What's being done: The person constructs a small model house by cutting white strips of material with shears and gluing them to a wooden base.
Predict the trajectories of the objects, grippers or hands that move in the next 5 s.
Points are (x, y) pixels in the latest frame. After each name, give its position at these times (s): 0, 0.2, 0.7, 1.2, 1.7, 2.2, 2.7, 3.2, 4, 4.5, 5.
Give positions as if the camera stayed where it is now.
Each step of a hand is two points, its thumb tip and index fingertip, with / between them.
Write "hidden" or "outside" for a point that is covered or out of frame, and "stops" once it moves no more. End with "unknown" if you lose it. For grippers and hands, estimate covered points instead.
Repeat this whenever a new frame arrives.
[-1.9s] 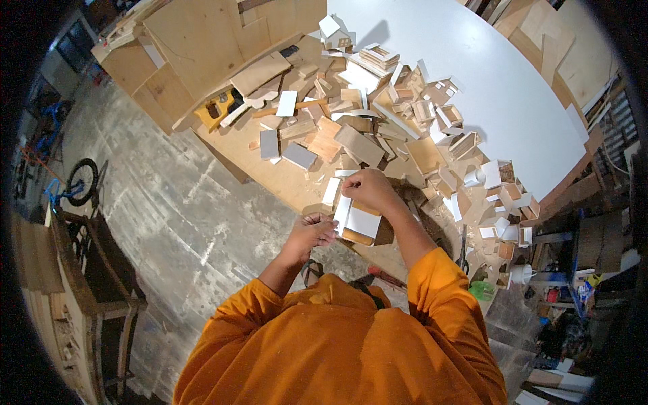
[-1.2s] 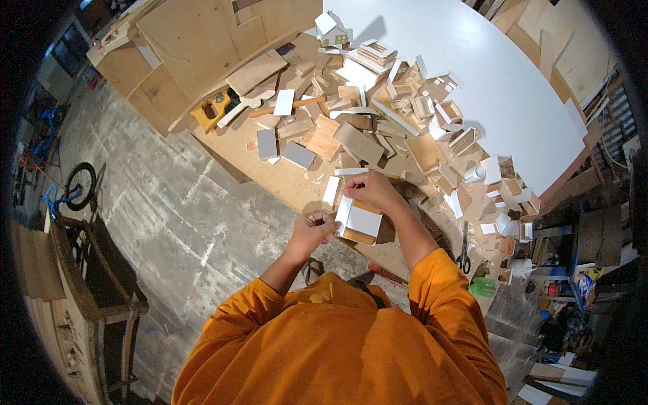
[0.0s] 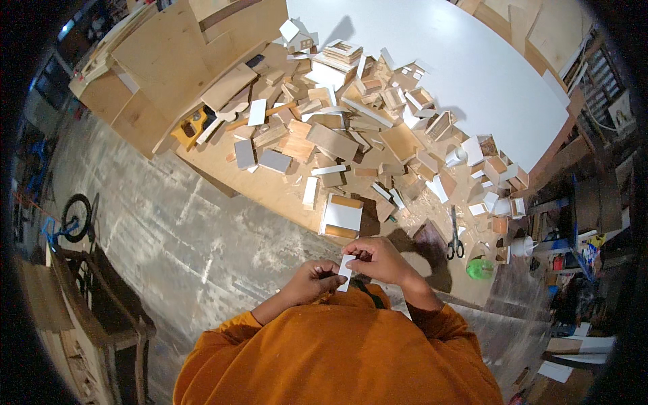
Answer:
white strip: (345, 272) (351, 273) (355, 273) (361, 269) (382, 253) (395, 232) (412, 224) (413, 225) (415, 225) stops
black-handled shears: (455, 236) (455, 236) (455, 236) (455, 236) (451, 236) (451, 249) (424, 272) stops
left hand: (344, 278)/(341, 281) (349, 279)/(347, 282) (351, 283)/(350, 283) (359, 277)/(357, 277) (382, 262)/(380, 263) (394, 243)/(394, 239) (412, 240)/(414, 230) (414, 243)/(417, 223) (415, 244)/(420, 220) (420, 244)/(425, 225) (419, 244)/(427, 221)
right hand: (348, 264)/(347, 254) (354, 262)/(354, 251) (360, 260)/(359, 251) (419, 260)/(413, 250) (447, 254)/(457, 242) (444, 266)/(449, 248) (419, 300)/(422, 272) (415, 296)/(417, 269) stops

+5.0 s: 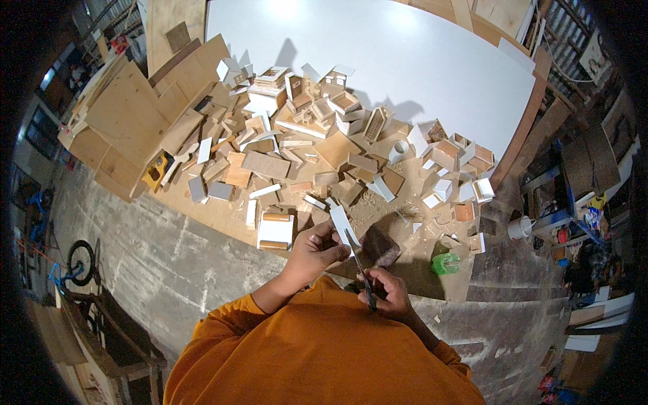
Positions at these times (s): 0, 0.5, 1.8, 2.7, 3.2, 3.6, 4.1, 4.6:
white strip: (342, 227) (348, 228) (352, 230) (359, 238) (366, 244) (369, 245) stops
black-handled shears: (362, 273) (364, 273) (364, 271) (366, 273) (370, 274) (372, 275) stops
left hand: (345, 248)/(351, 223) (350, 252)/(356, 224) (354, 253)/(359, 229) (360, 261)/(365, 234) (364, 266)/(372, 240) (367, 266)/(375, 239) (368, 262)/(376, 241) (370, 255)/(376, 233)
right hand: (358, 298)/(364, 274) (358, 296)/(364, 272) (355, 293)/(361, 272) (354, 291)/(361, 272) (358, 288)/(363, 271) (361, 286)/(365, 271) (364, 283)/(367, 270) (367, 274)/(368, 268)

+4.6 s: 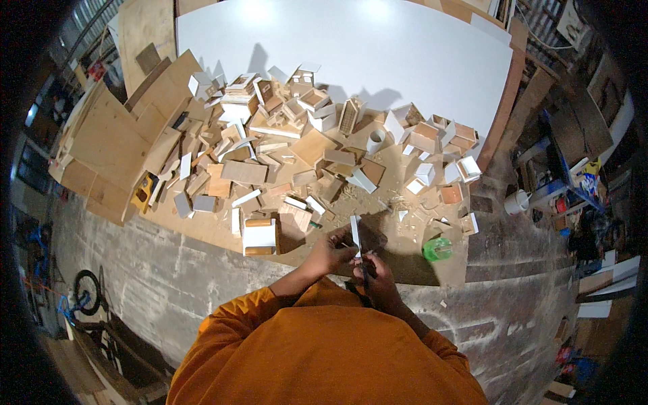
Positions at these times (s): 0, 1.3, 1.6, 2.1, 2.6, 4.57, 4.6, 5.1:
white strip: (355, 236) (384, 274) (390, 274) (401, 300) (383, 367) (352, 363) (353, 360) (378, 301)
black-handled shears: (364, 270) (386, 236) stops
left hand: (356, 250)/(360, 227) (382, 270)/(390, 253) (391, 278)/(395, 265) (390, 307)/(399, 298) (371, 375)/(382, 363) (350, 382)/(367, 376) (351, 380)/(368, 374) (366, 330)/(377, 317)
right hand: (356, 269)/(357, 263) (396, 265)/(395, 260) (398, 270)/(397, 265) (411, 297)/(407, 290) (398, 357)/(392, 353) (354, 355)/(346, 357) (354, 353)/(346, 355) (383, 295)/(372, 286)

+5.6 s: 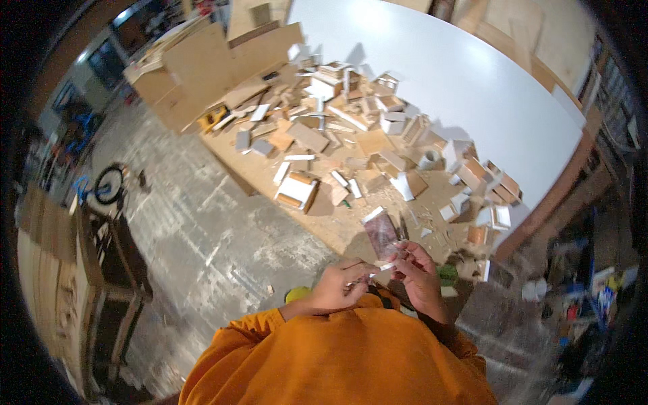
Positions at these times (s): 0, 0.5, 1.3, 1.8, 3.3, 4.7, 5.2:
white strip: (379, 270) (358, 258) (345, 265) (369, 271) (378, 262) (371, 249) (367, 233)
small glue brush: hidden hidden (446, 276) (448, 271) (435, 272) (389, 245) (382, 248)
left hand: (362, 282)/(376, 271) (347, 257)/(358, 253) (344, 258)/(352, 261) (369, 256)/(375, 258) (374, 252)/(383, 253) (363, 237)/(372, 232) (356, 220)/(365, 217)
right hand: (400, 261)/(399, 246) (367, 256)/(376, 247) (439, 282)/(446, 274) (446, 282)/(447, 277) (449, 283)/(449, 277) (397, 260)/(404, 253) (388, 266)/(396, 262)

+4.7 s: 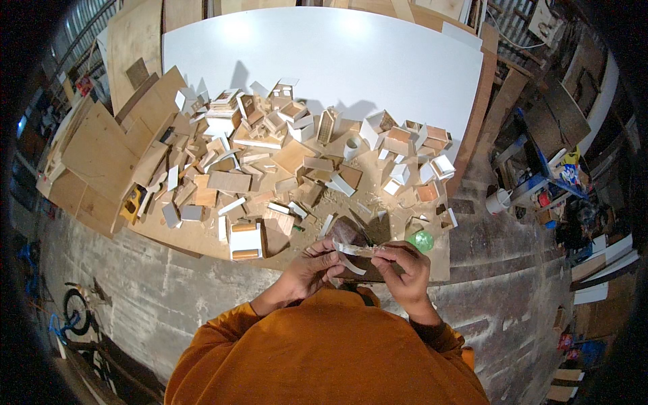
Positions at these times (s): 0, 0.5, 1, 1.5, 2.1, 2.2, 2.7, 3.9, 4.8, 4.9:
white strip: (345, 261) (334, 250) (335, 252) (336, 252) (338, 251) (338, 252) (342, 253) (348, 259) (353, 262) (352, 263)
small glue brush: (361, 251) (357, 258) (359, 261) (360, 261) (363, 262) (364, 263) (374, 256) (380, 260) (366, 256) (367, 256)
left hand: (332, 254)/(338, 246) (318, 244)/(325, 237) (320, 244)/(325, 236) (324, 247)/(327, 238) (325, 245)/(330, 239) (324, 243)/(328, 237) (326, 245)/(331, 238) (336, 247)/(340, 244) (338, 256)/(341, 248) (339, 256)/(341, 248)
right hand: (376, 260)/(379, 252) (370, 269)/(376, 263) (374, 269)/(376, 261) (377, 267)/(375, 261) (381, 262)/(382, 258) (382, 261)/(382, 258) (392, 253)/(390, 250) (396, 252)/(390, 252) (381, 260)/(383, 252) (380, 261)/(384, 253)

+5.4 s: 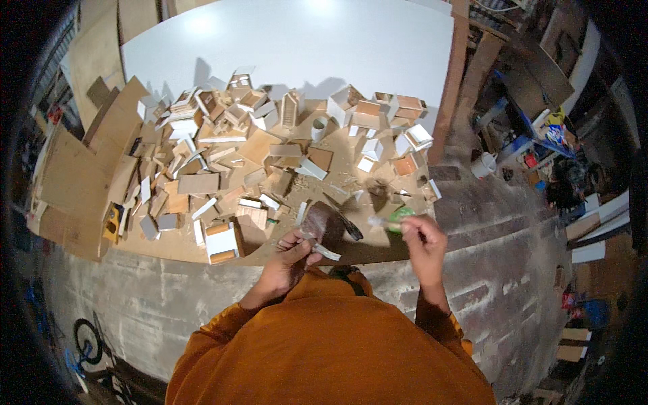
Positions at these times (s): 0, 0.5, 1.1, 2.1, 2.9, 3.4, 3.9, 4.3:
white strip: (321, 249) (317, 249) (294, 244) (208, 254) (212, 251) (216, 246) stops
small glue brush: (389, 224) (409, 215) hidden hidden hidden hidden hidden hidden
left hand: (307, 242)/(310, 236) (302, 242)/(308, 236) (293, 255)/(291, 248) (207, 267)/(203, 260) (210, 256)/(209, 250) (214, 253)/(211, 246) stops
right hand: (404, 226)/(405, 221) (413, 220)/(414, 213) (303, 243)/(300, 234) (210, 249)/(216, 245) (206, 232)/(211, 227) (209, 228)/(213, 223) (213, 230)/(216, 226) (215, 226)/(219, 222)

